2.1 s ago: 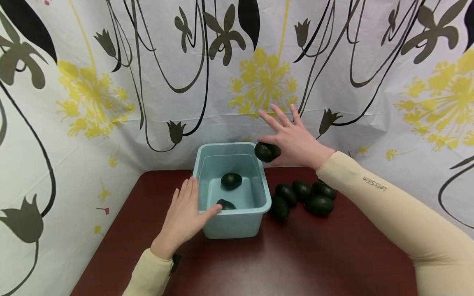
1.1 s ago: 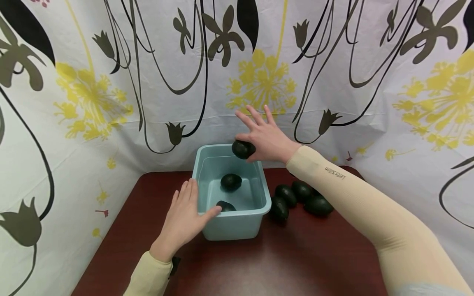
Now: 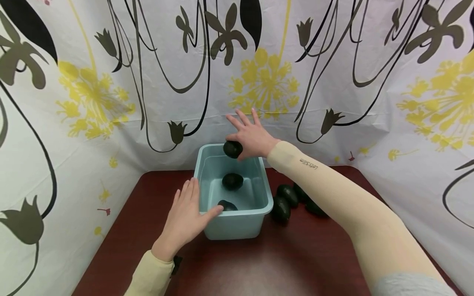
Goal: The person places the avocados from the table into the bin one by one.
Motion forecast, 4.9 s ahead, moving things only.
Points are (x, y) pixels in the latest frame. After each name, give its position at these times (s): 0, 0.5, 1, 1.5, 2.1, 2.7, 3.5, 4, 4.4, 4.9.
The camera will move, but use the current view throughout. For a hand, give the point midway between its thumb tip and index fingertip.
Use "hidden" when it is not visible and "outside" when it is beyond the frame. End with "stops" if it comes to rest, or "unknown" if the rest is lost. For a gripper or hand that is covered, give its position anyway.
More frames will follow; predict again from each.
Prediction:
dark green avocado: (233, 149) (233, 151) (232, 153) (230, 163) (235, 186) stops
right hand: (236, 151) (236, 153) (236, 155) (235, 155) (242, 154) (250, 155) (263, 155) (281, 163) (288, 180) (289, 193)

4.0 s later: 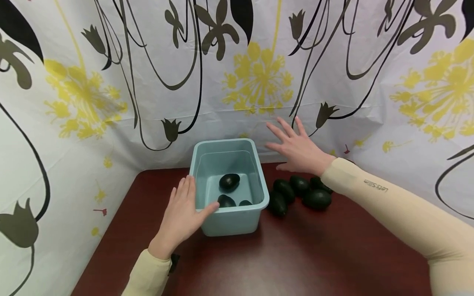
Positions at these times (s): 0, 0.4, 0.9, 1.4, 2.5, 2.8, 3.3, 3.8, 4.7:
dark green avocado: (277, 204) (277, 204) (277, 204) (277, 204) (277, 203) (278, 204) (282, 207) (287, 205) (294, 199)
right hand: (276, 158) (284, 175) (285, 188) (283, 199) (284, 206) (285, 206) (287, 208) (291, 206) (297, 200)

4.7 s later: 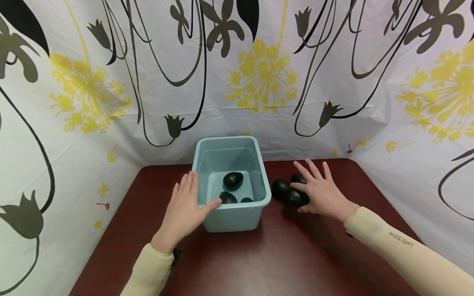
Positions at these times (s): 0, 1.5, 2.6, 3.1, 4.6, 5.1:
dark green avocado: (296, 197) (299, 183) (289, 164) hidden (239, 152) (237, 159)
right hand: (299, 199) (301, 184) (290, 166) unknown

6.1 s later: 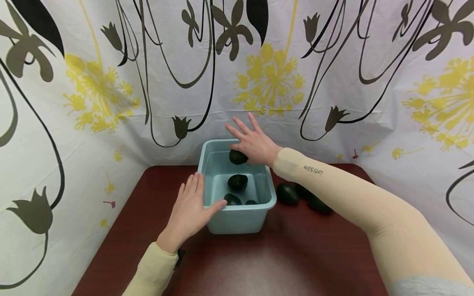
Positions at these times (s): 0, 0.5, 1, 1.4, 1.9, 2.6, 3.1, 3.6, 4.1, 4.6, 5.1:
dark green avocado: (238, 155) (235, 151) (236, 151) (236, 152) (234, 154) (225, 196) stops
right hand: (242, 155) (241, 152) (241, 151) (241, 152) (239, 155) (245, 153) (259, 150) (275, 154) (286, 167) (287, 177) (291, 186)

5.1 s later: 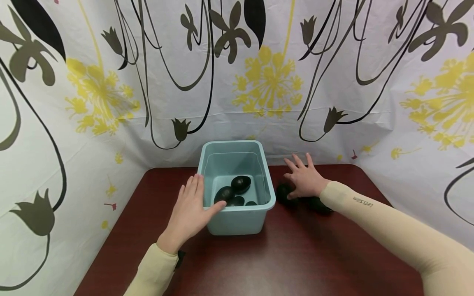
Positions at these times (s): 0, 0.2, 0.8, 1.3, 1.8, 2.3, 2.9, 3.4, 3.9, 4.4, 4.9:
dark green avocado: (286, 194) (286, 194) (284, 192) (283, 192) (284, 193) (288, 189) (291, 181) (293, 175) (294, 169) (291, 165) (283, 155)
right hand: (290, 187) (290, 190) (289, 192) (288, 193) (289, 194) (292, 189) (294, 182) (297, 177) (298, 171) (294, 165) unknown

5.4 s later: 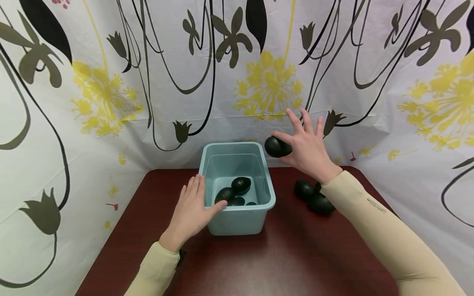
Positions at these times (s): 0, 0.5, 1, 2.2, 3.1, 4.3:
dark green avocado: (278, 146) (264, 142) (251, 144) (229, 158) (221, 170) (228, 194)
right hand: (280, 147) (267, 143) (254, 144) (233, 158) (225, 170) unknown

